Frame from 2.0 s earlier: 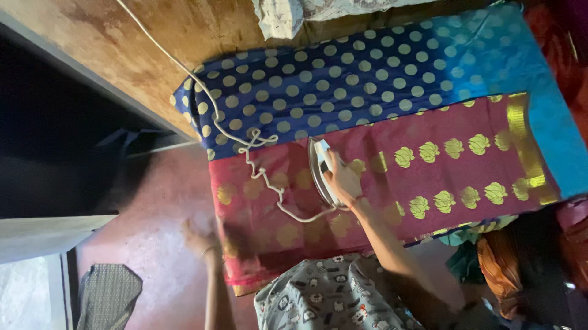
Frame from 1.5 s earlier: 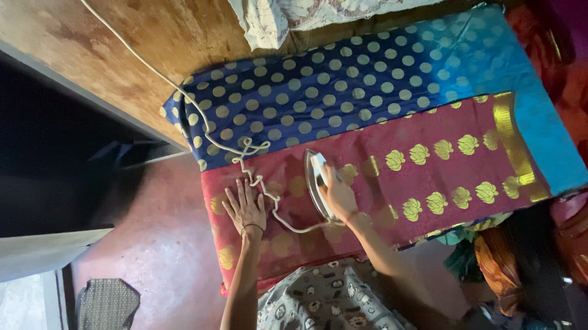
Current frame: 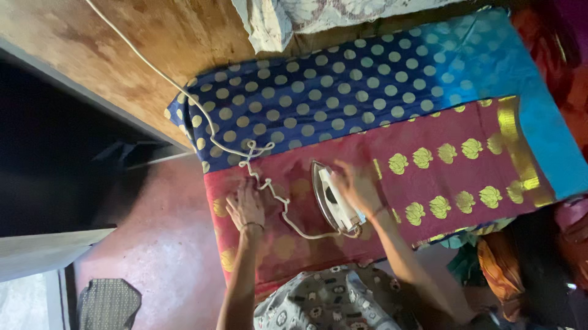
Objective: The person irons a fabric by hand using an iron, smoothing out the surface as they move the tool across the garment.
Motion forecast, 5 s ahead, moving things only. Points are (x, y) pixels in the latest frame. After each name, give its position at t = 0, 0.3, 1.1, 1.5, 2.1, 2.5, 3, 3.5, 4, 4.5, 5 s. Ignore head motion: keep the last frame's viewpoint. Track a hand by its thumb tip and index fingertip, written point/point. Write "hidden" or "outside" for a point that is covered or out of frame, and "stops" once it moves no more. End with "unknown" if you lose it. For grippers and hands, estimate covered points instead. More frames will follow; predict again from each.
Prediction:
white electric iron: (336, 198) (336, 198) (336, 198) (336, 198) (336, 198) (336, 198) (311, 171) (316, 171) (316, 171) (316, 171) (309, 166)
maroon sari with gold motifs: (382, 189) (380, 186) (375, 159) (371, 169) (372, 172) (367, 170) (362, 169) stops
left hand: (257, 194)/(248, 179) (243, 169)/(238, 163) (238, 160)/(216, 144) (262, 206)/(240, 189) (261, 210)/(240, 192) (276, 210)/(256, 190) (281, 205)/(260, 188) stops
right hand: (334, 178)/(340, 165) (342, 146)/(341, 136) (335, 118)/(337, 105) (365, 169)/(380, 145) (429, 163)/(446, 148) (401, 159)/(422, 147) (306, 179)/(306, 150) (366, 163)/(371, 143) (365, 163)/(371, 144) (353, 156)/(363, 138) (307, 169)/(313, 158)

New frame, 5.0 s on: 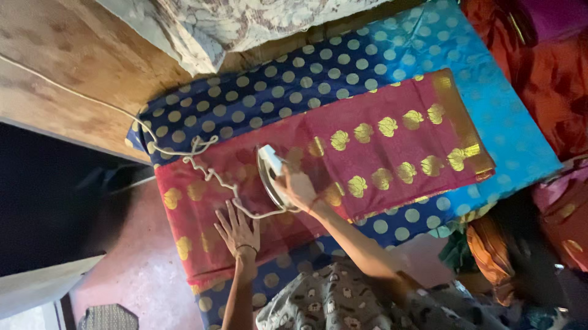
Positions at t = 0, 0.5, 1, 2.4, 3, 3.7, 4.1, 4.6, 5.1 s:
white electric iron: (277, 178) (320, 156) (330, 164) (351, 142) (365, 156) (357, 141) (371, 163) (373, 161) (379, 162)
left hand: (258, 218)/(238, 202) (295, 208)/(276, 190) (293, 208)/(273, 190) (322, 203)/(308, 183) (323, 204)/(306, 185) (325, 203)/(309, 184) (325, 203)/(309, 185) (325, 204)/(310, 190) (320, 203)/(300, 188)
right hand: (276, 181)/(282, 169) (322, 153)/(329, 139) (332, 161)/(339, 146) (344, 143)/(349, 134) (361, 162)/(365, 145) (355, 143)/(356, 131) (370, 170)/(374, 154) (372, 166)/(377, 152) (375, 171)/(377, 147)

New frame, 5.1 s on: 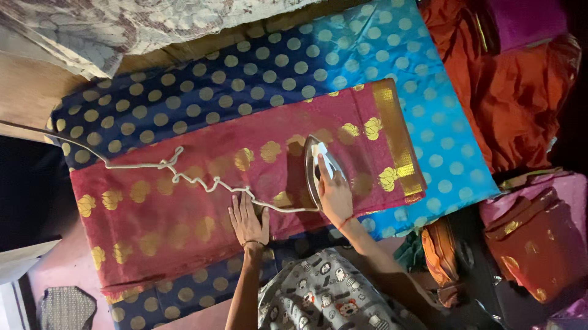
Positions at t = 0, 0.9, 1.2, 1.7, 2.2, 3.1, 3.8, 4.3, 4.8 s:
white electric iron: (323, 172) (327, 175) (327, 175) (325, 167) (327, 176) (326, 173) (316, 134) (320, 155) (323, 170)
right hand: (320, 181)/(321, 156) (324, 182)/(333, 156) (324, 181)/(333, 171) (321, 169)/(332, 165) (325, 180)/(335, 175) (324, 178)/(334, 171) (313, 130)/(324, 124) (316, 156)/(329, 148) (323, 173)/(332, 167)

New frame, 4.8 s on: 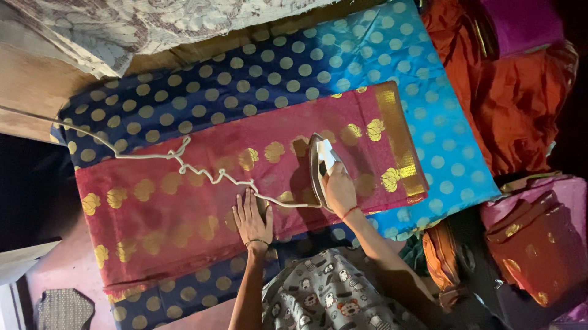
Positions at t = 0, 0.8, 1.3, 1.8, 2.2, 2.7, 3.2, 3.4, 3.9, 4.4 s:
white electric iron: (326, 171) (324, 156) (329, 178) (320, 139) (322, 144) (330, 179) (333, 145) (334, 133) (342, 158) (344, 166)
right hand: (326, 174)/(335, 168) (318, 157)/(332, 147) (327, 182)/(337, 175) (316, 136)/(329, 126) (318, 142)/(330, 133) (329, 182)/(340, 175) (331, 147)/(345, 136) (329, 131)/(342, 124) (337, 159)/(351, 154) (340, 169)/(351, 163)

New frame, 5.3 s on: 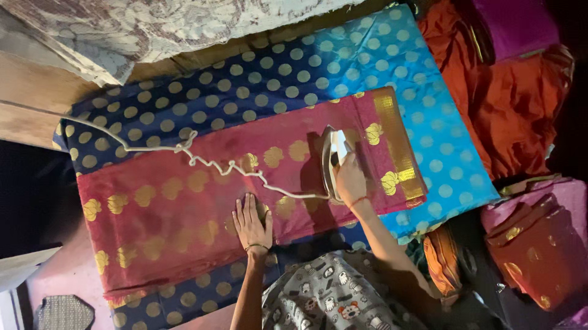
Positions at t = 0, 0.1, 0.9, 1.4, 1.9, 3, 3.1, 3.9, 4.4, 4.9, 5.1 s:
white electric iron: (340, 163) (340, 170) (339, 165) (345, 190) (339, 182) (350, 178) (353, 188) (357, 150) (374, 165) (373, 137) (375, 133)
left hand: (269, 212)/(250, 195) (269, 211)/(250, 195) (269, 212)/(250, 195) (268, 212)/(250, 195) (268, 212)/(248, 195) (269, 211)/(249, 195) (269, 211)/(250, 196) (291, 213)/(274, 189) (330, 206)/(324, 174) (332, 196)/(320, 170) (333, 195)/(320, 169)
right hand: (336, 165)/(349, 158) (338, 171)/(349, 165) (335, 167)/(346, 160) (346, 196)/(355, 188) (342, 184)/(350, 178) (349, 182)/(363, 172) (352, 191)/(364, 185) (355, 149)/(359, 146) (373, 168)/(382, 165) (374, 133)/(387, 130) (375, 131)/(388, 128)

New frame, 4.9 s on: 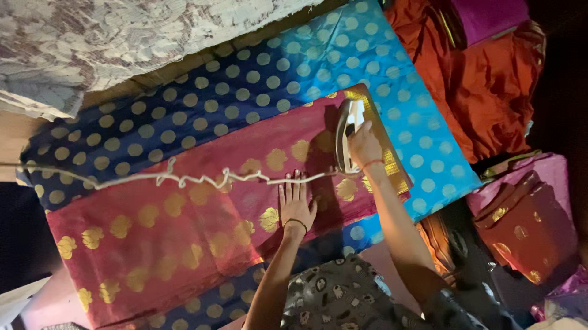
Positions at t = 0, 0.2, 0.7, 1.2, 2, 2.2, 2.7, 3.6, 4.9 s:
white electric iron: (353, 136) (354, 132) (362, 167) (365, 127) (377, 169) (378, 168) (371, 140) (353, 130) (332, 144)
right hand: (353, 132)/(366, 127) (354, 129)/(366, 125) (361, 168)/(376, 162) (366, 125)/(378, 119) (377, 170)/(393, 164) (377, 168)/(393, 161) (373, 137)/(387, 133) (353, 133)/(368, 116) (333, 145)/(344, 131)

